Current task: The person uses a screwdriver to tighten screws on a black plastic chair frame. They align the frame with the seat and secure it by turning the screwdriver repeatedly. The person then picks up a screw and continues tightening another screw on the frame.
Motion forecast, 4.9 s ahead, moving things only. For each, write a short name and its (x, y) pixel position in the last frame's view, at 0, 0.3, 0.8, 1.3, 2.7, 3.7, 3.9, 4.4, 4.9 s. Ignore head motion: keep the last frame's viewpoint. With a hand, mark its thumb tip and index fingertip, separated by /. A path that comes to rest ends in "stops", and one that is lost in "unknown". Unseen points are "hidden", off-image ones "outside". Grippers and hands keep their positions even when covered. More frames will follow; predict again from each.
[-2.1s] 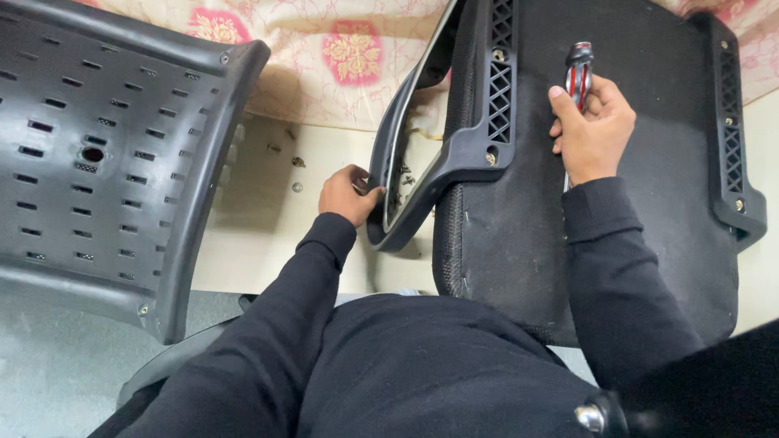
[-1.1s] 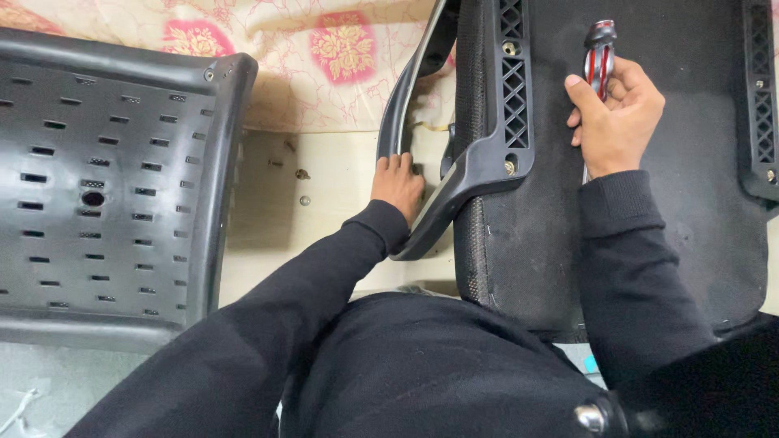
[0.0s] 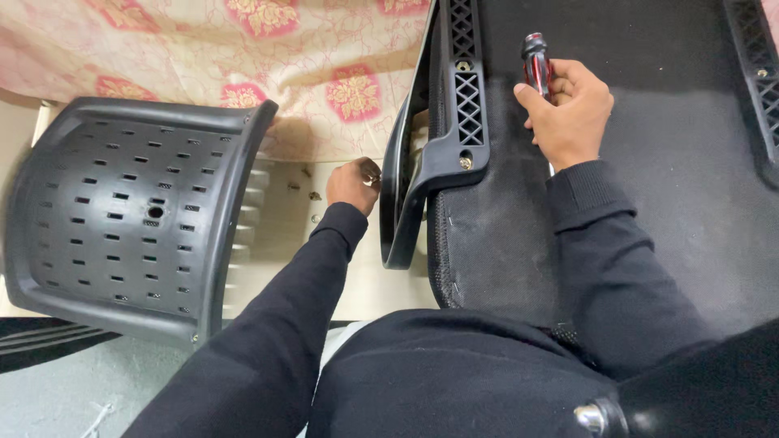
red and black screwdriver: (539, 85) (537, 85) (538, 88) (539, 86) (540, 87) (542, 85) (545, 80) (565, 13) outside
small metal screw: (369, 181) (368, 175) (372, 183) (361, 182) (470, 61) hidden hidden (462, 56) (463, 49)
left hand: (379, 183)/(378, 173) (380, 179)/(370, 175) (373, 182)/(366, 177) (363, 184)/(357, 180) (477, 65)/(467, 54) (461, 56)/(460, 77) (462, 54)/(460, 75) (471, 66)/(463, 41) (471, 58)/(459, 44)
right hand: (521, 87)/(537, 70) (520, 89)/(536, 72) (521, 91)/(539, 73) (522, 88)/(540, 73) (524, 91)/(541, 73) (524, 87)/(544, 67) (533, 86)/(558, 53) (569, 6)/outside outside

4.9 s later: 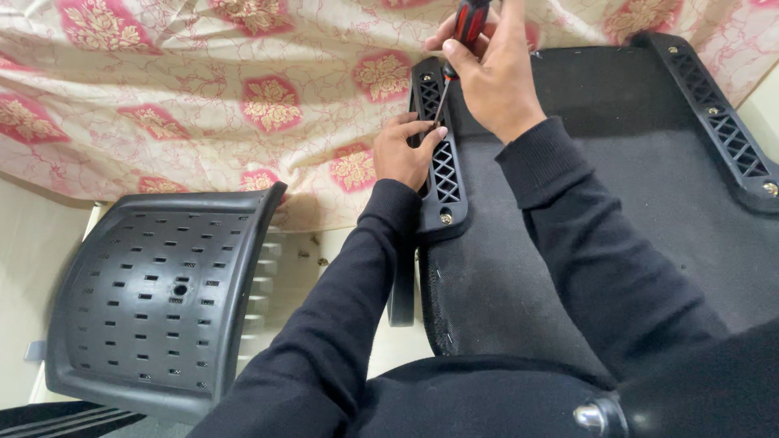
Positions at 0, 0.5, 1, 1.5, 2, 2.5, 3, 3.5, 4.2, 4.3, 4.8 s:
red and black screwdriver: (458, 51) (444, 53) (447, 49) (436, 51) (435, 51) (442, 49) stops
left hand: (442, 133)/(431, 124) (444, 130)/(436, 123) (448, 128)/(437, 125) (447, 130)/(432, 127) (445, 127)/(435, 126) (444, 126)/(436, 124) (447, 126)/(437, 126) (446, 121)/(434, 128) (447, 124)/(436, 128) (449, 123)/(436, 125) (444, 117)/(440, 113)
right hand: (450, 42)/outside (432, 63)/(437, 18) (432, 55)/(438, 8) (417, 61)/(430, 15) (415, 59)/(432, 19) (421, 60)/(440, 21) (422, 61)/(439, 29) (428, 62)/(424, 25) (421, 52)/outside (422, 52)/(455, 10) (422, 47)/(436, 2)

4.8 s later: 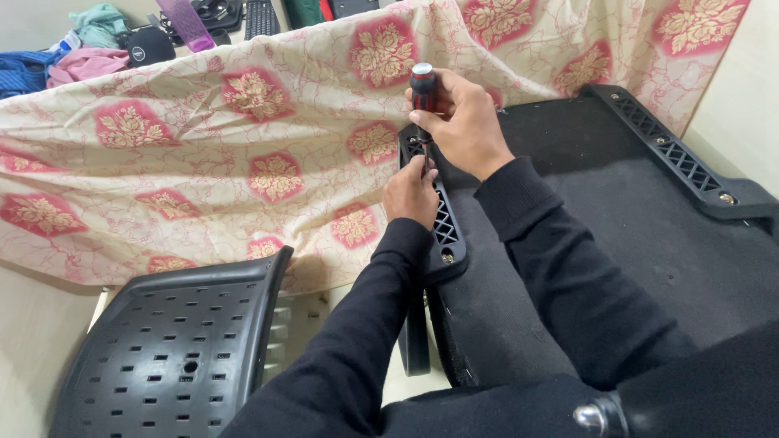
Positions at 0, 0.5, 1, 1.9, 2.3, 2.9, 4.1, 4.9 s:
left hand: (434, 170)/(429, 168) (433, 168)/(431, 160) (438, 172)/(429, 172) (436, 179)/(430, 175) (437, 179)/(428, 178) (437, 180)/(430, 179) (439, 181)/(432, 179) (473, 141)/(427, 120)
right hand: (410, 116)/(418, 82) (413, 111)/(415, 63) (400, 112)/(420, 71) (411, 114)/(391, 68) (400, 107)/(402, 61) (406, 103)/(399, 63) stops

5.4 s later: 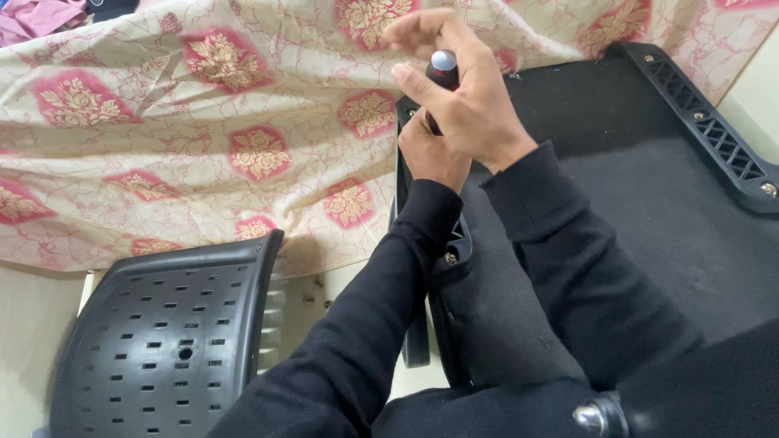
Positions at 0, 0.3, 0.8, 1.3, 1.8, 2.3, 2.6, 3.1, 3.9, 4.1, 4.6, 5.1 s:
red and black screwdriver: (437, 97) (429, 98) (433, 96) (414, 98) (430, 98) (422, 98) (424, 97) (478, 91) (466, 107) (461, 108) stops
left hand: (460, 106)/(453, 116) (463, 116)/(454, 113) (445, 171)/(432, 169) (443, 180)/(420, 162) (432, 173)/(426, 168) (430, 173)/(425, 161) (433, 170)/(426, 160) (433, 169)/(429, 163) (437, 169)/(425, 161) (437, 170)/(425, 162) (439, 169)/(422, 168) (441, 169)/(423, 168)
right hand: (397, 73)/(392, 39) (395, 48)/(398, 78) (417, 24)/(414, 59) (400, 68)/(398, 50) (427, 77)/(423, 53) (410, 87)/(410, 45) (410, 86)/(413, 42) (479, 62)/(487, 40) (470, 74)/(482, 53) (465, 76)/(475, 51) (462, 83)/(473, 55) (462, 83)/(472, 56)

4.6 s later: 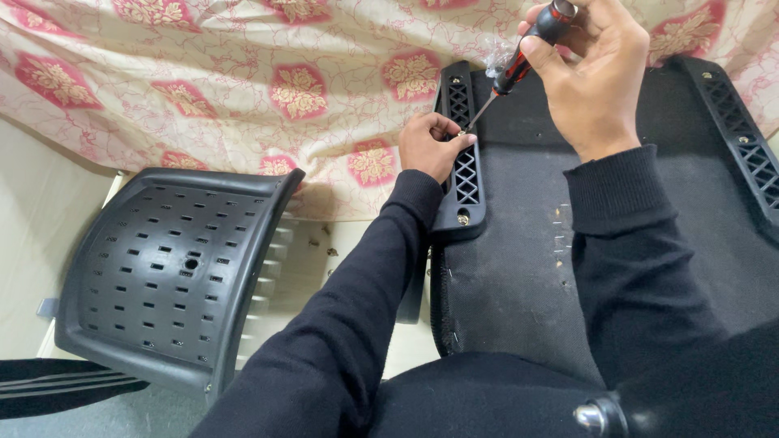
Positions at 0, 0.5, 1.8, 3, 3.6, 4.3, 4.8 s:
red and black screwdriver: (512, 71) (514, 70) (492, 72) (481, 77) (483, 77) (476, 75) (482, 78)
left hand: (472, 138)/(454, 134) (473, 139)/(454, 134) (468, 139)/(461, 135) (468, 142)/(460, 138) (468, 143)/(460, 140) (468, 144)/(460, 141) (511, 113)/(486, 91)
right hand: (524, 39)/(545, 7) (524, 40)/(544, 9) (490, 66)/(504, 17) (475, 52)/(485, 23) (479, 48)/(492, 22) (485, 45)/(480, 13) (486, 44)/(485, 19)

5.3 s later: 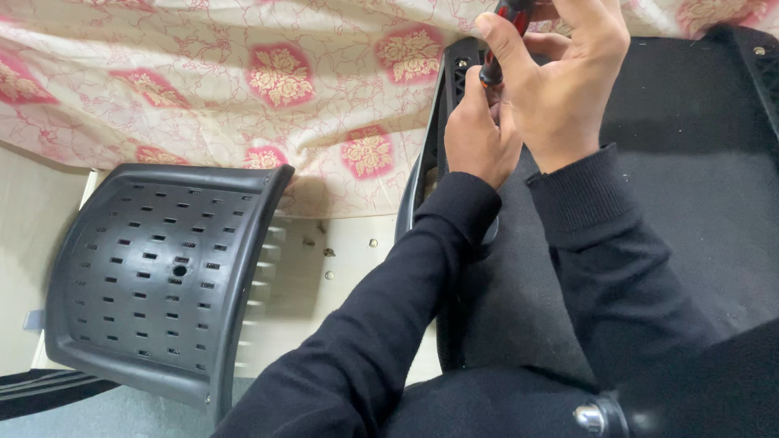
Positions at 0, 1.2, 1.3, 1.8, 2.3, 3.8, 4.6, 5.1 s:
red and black screwdriver: (495, 58) (494, 62) (494, 65) (502, 58) (491, 67) (478, 61) (486, 56) (484, 50)
left hand: (511, 92)/(497, 86) (506, 77)/(504, 106) (502, 77)/(503, 112) (501, 83)/(504, 119) (501, 83)/(503, 118) (493, 83)/(497, 105) (489, 81)/(492, 90) (489, 82)/(491, 88)
right hand: (485, 24)/outside (492, 19)/(506, 4) (491, 20)/(506, 4) outside/(464, 24) outside/(495, 29) outside/(470, 15) outside/(478, 10) outside/(478, 10)

